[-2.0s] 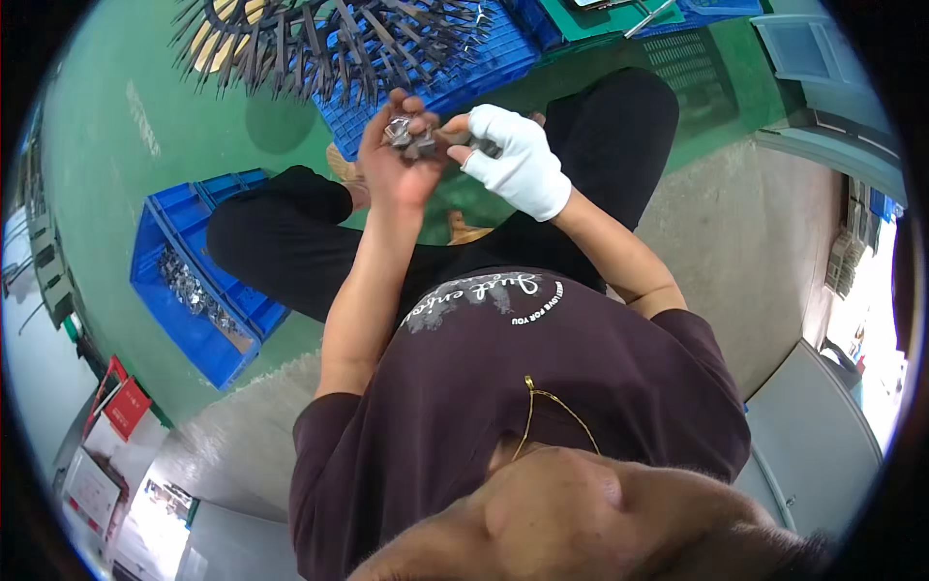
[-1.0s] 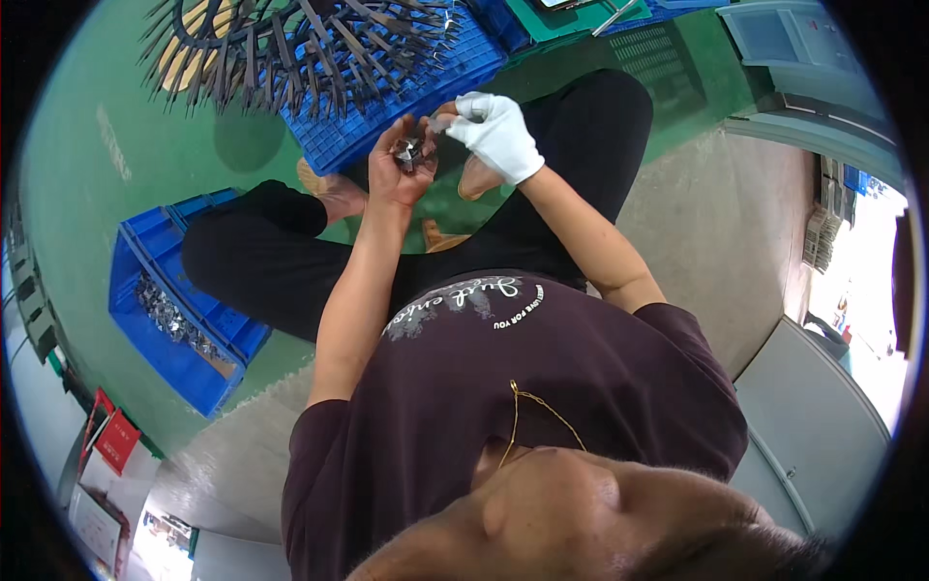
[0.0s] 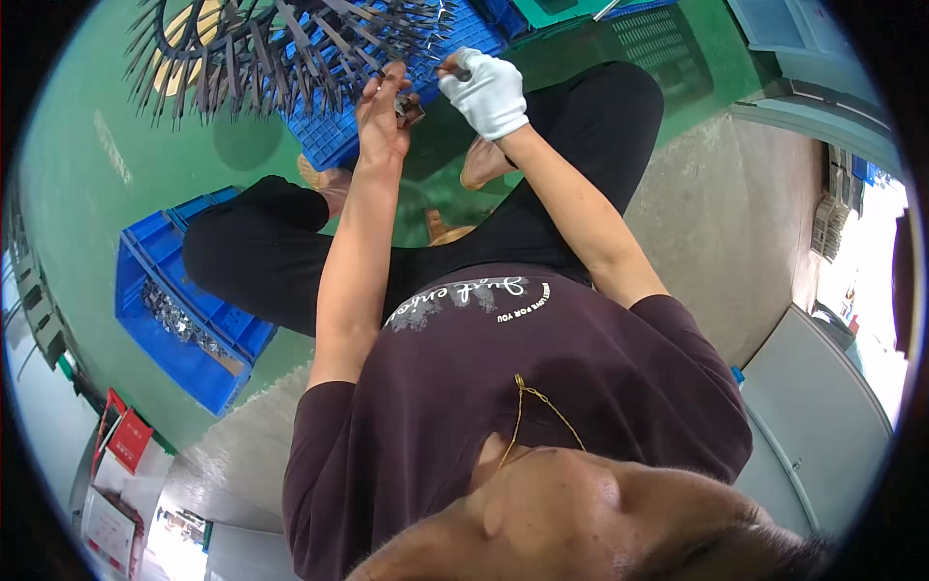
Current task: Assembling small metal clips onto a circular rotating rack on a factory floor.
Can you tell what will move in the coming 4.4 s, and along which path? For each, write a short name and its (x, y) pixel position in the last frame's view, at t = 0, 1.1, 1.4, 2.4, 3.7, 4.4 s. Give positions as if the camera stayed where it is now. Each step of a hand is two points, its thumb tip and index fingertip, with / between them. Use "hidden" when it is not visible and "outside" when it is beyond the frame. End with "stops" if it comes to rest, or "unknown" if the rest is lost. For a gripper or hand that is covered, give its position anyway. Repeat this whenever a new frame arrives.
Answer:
handful of small metal clips: (405, 106) (404, 96) (406, 95) (408, 132) (396, 151) (387, 116)
small metal clip: (440, 70) (424, 64) (421, 66) hidden hidden hidden
small metal clip: hidden hidden hidden hidden (413, 113) (413, 88)
left hand: (397, 70)/(399, 73) (397, 63)/(387, 74) (396, 63)/(387, 73) (385, 96)/(408, 102) (381, 111)/(389, 111) (379, 79)/(379, 83)
right hand: (448, 76)/(450, 69) (432, 68)/(440, 62) (428, 68)/(439, 63) (418, 123)/(425, 116) (424, 114)/(426, 102) (413, 94)/(427, 88)

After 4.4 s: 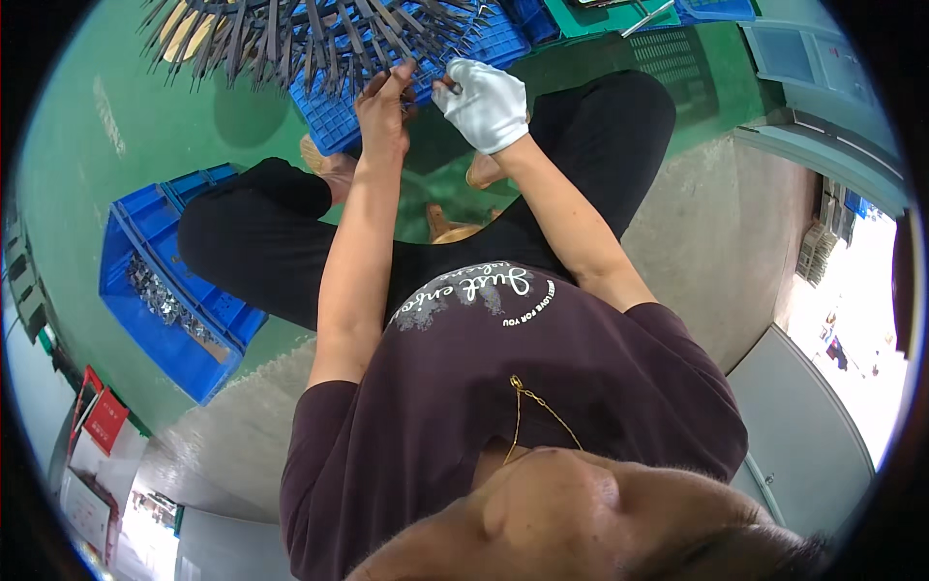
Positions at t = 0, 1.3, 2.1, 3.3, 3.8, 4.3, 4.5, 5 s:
handful of small metal clips: (406, 105) hidden (437, 118) (498, 25) outside outside stops
left hand: (404, 66)/(402, 70) (401, 66)/(401, 70) (422, 80)/(448, 83) outside outside outside stops
right hand: (438, 86)/(452, 81) (436, 77)/(451, 74) (472, 122)/(475, 115) outside outside outside outside outside

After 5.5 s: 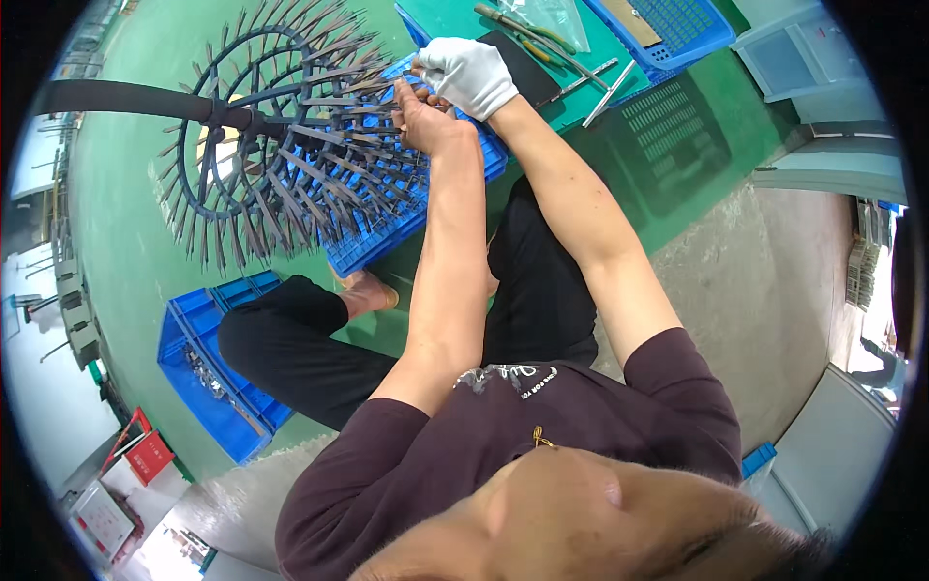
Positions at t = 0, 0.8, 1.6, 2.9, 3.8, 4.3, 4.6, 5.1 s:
handful of small metal clips: (433, 102) (465, 142) hidden hidden (468, 194) (460, 191) (456, 198) (458, 228)
small metal clip: hidden hidden (461, 109) (419, 90) hidden hidden hidden hidden
left hand: (389, 83)/(403, 97) (409, 115)/(454, 102) (451, 116)/(454, 111) (398, 125)/(407, 129) (424, 158)/(458, 145) (426, 159)/(442, 154) (423, 161)/(440, 156) (451, 188)/(462, 188)
right hand: (422, 70)/(419, 67) (472, 139)/(471, 129) (470, 101)/(465, 110) (429, 94)/(428, 87) (481, 170)/(478, 158) (480, 193)/(478, 182) (481, 217)/(476, 205) (488, 184)/(485, 175)

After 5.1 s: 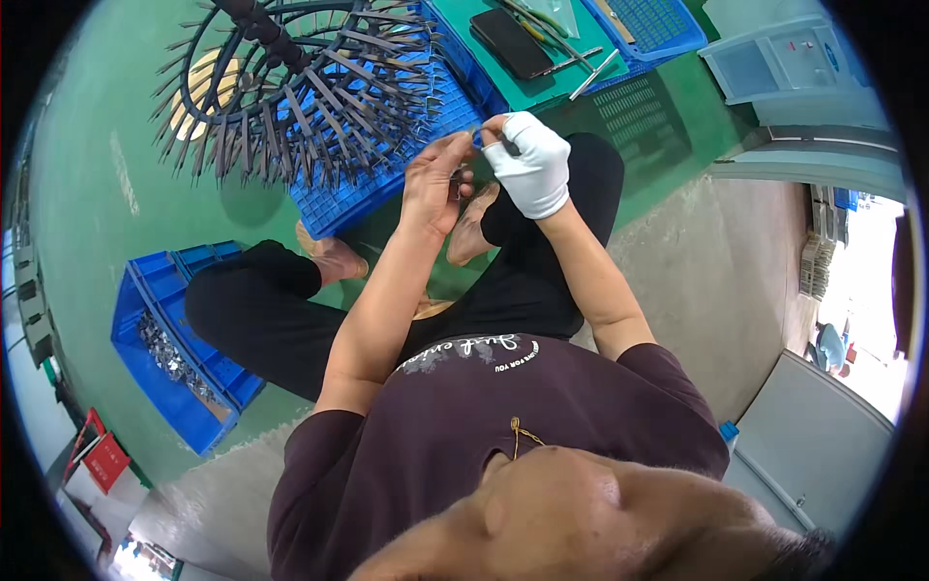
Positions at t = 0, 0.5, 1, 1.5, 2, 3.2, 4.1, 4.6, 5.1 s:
handful of small metal clips: (457, 179) (429, 150) hidden hidden hidden (432, 149) (426, 176) hidden hidden
small metal clip: (476, 137) (465, 89) (435, 88) (432, 85) (433, 84) hidden hidden hidden hidden
small metal clip: hidden hidden hidden hidden hidden hidden (446, 136) (435, 102) (428, 96)
left hand: (455, 138)/(462, 141) (431, 106)/(434, 111) (398, 83)/(406, 100) (402, 82)/(403, 100) (410, 82)/(404, 97) (412, 123)/(428, 114) (426, 139)/(426, 142) (396, 98)/(400, 114) (396, 100)/(393, 115)
right hand: (494, 134)/(494, 124) (473, 113)/(468, 106) (448, 98)/(445, 90) (447, 96)/(442, 88) (445, 95)/(440, 86) (467, 160)/(462, 153) (457, 137)/(457, 131) (445, 110)/(447, 104) (439, 105)/(442, 101)

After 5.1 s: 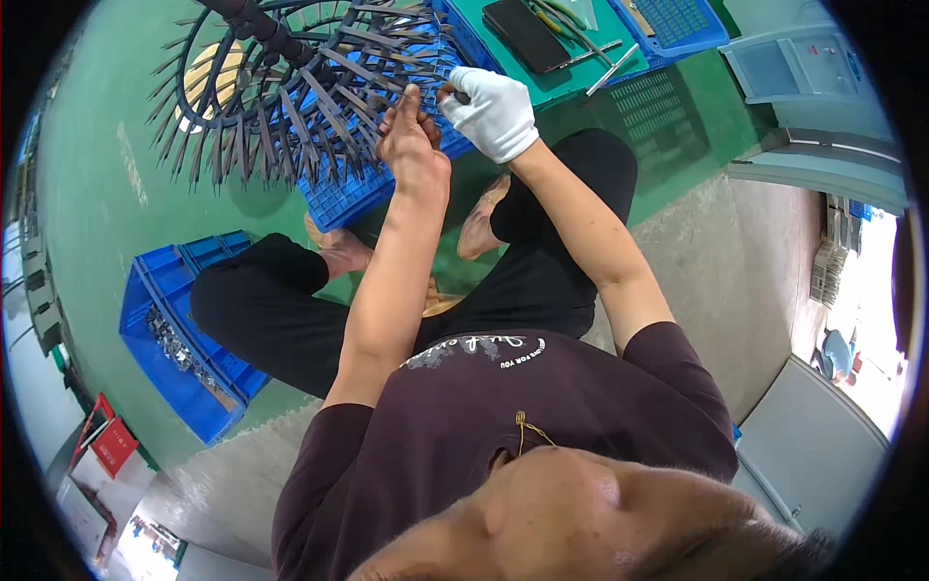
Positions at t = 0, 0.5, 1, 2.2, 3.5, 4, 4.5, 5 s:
handful of small metal clips: hidden hidden hidden (414, 222) (410, 194) (414, 216) (410, 212) hidden
small metal clip: hidden hidden hidden hidden hidden (420, 172) (409, 167) (438, 122)
left hand: (404, 92)/(402, 108) (404, 91)/(403, 101) (405, 87)/(405, 105) (411, 187)/(418, 183) (389, 170)/(405, 149) (406, 179)/(417, 175) (400, 169)/(415, 169) (398, 118)/(407, 126)
right hand: (450, 98)/(453, 94) (445, 94)/(451, 90) (445, 96)/(449, 92) (451, 128)/(456, 124) (426, 208)/(424, 191) (434, 198)/(431, 183) (437, 166)/(430, 157) (448, 129)/(447, 119)

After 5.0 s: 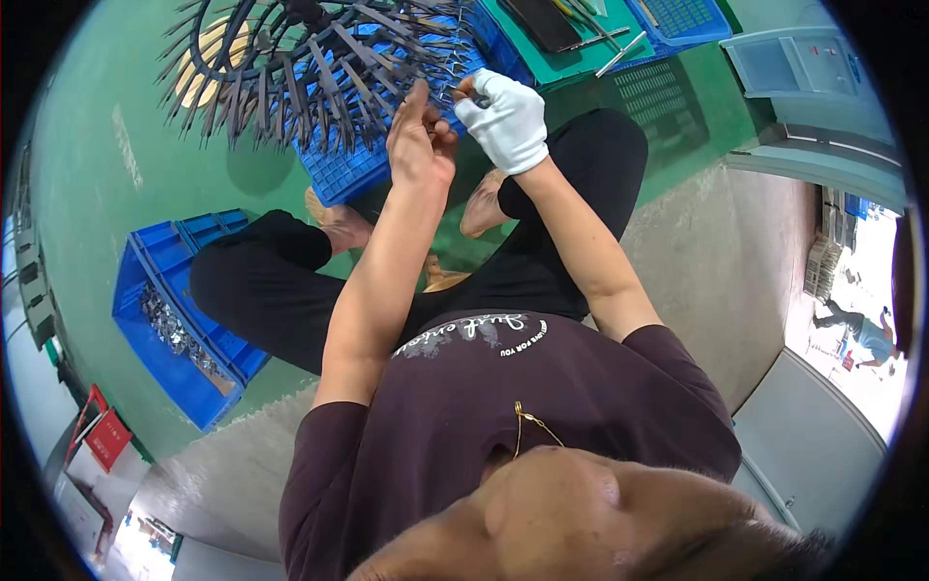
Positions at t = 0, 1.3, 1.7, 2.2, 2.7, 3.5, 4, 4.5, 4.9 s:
handful of small metal clips: hidden hidden (413, 165) (416, 167) hidden hidden hidden (396, 157) (396, 187)
small metal clip: hidden hidden hidden hidden (434, 151) (423, 112) (417, 111) hidden hidden
left hand: (414, 87)/(422, 96) (409, 88)/(412, 91) (384, 142)/(407, 127) (396, 142)/(411, 129) (419, 153)/(425, 149) (390, 103)/(390, 109) (396, 102)/(390, 104) (377, 123)/(387, 119) (368, 163)/(385, 149)
right hand: (464, 100)/(464, 90) (457, 90)/(458, 85) (453, 166)/(450, 158) (441, 169)/(440, 162) (436, 163)/(437, 167) (437, 115)/(445, 114) (433, 111)/(441, 112) (433, 112)/(444, 110) (416, 202)/(423, 192)

